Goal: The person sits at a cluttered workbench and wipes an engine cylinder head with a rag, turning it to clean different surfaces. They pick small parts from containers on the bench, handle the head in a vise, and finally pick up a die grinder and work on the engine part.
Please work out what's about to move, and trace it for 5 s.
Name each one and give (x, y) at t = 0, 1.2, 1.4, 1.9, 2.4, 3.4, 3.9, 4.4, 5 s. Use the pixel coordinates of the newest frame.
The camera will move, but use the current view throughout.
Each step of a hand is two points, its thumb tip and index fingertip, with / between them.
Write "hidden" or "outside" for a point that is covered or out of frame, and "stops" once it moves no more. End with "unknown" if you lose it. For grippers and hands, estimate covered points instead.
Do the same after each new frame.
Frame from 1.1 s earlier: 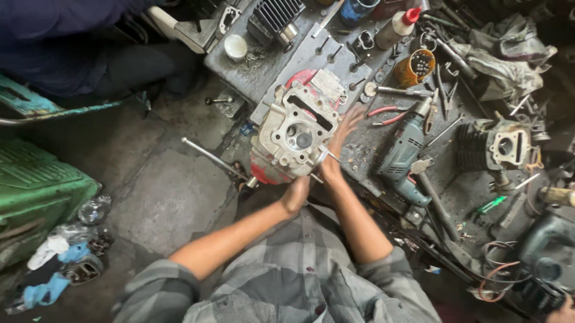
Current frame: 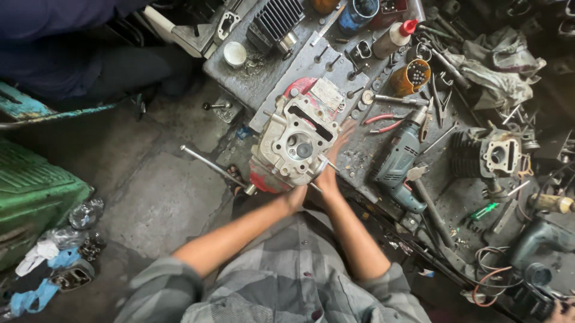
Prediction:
grey-green electric drill: (401, 159) (408, 149) (400, 143) (362, 167) (353, 196) (338, 202) (332, 203) (328, 199) (327, 197)
left hand: (310, 168)/(312, 160) (297, 188)/(303, 182) (307, 192)/(312, 188) (372, 166)/(359, 155) (366, 201)/(353, 177) (313, 182)/(311, 177) (340, 193)/(331, 182) (336, 188)/(327, 181) (331, 182)/(324, 179)
right hand: (303, 158)/(317, 138) (385, 147)/(416, 135) (383, 146)/(419, 135) (373, 181)/(384, 159) (363, 226)/(347, 190) (352, 228)/(342, 204) (343, 229)/(337, 196) (337, 221)/(338, 202) (342, 220)/(337, 199)

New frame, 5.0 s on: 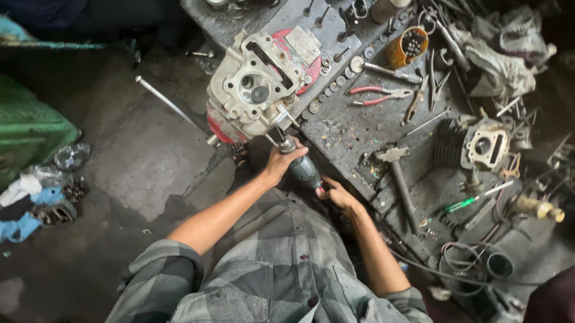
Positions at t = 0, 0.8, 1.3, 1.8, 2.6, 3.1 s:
left hand: (307, 150)/(300, 147) (303, 137)/(298, 138) (295, 116)/(296, 130) (271, 101)/(285, 101) stops
right hand: (316, 193)/(316, 173) (314, 184)/(309, 164) (317, 185)/(308, 165) (313, 179)/(310, 160) stops

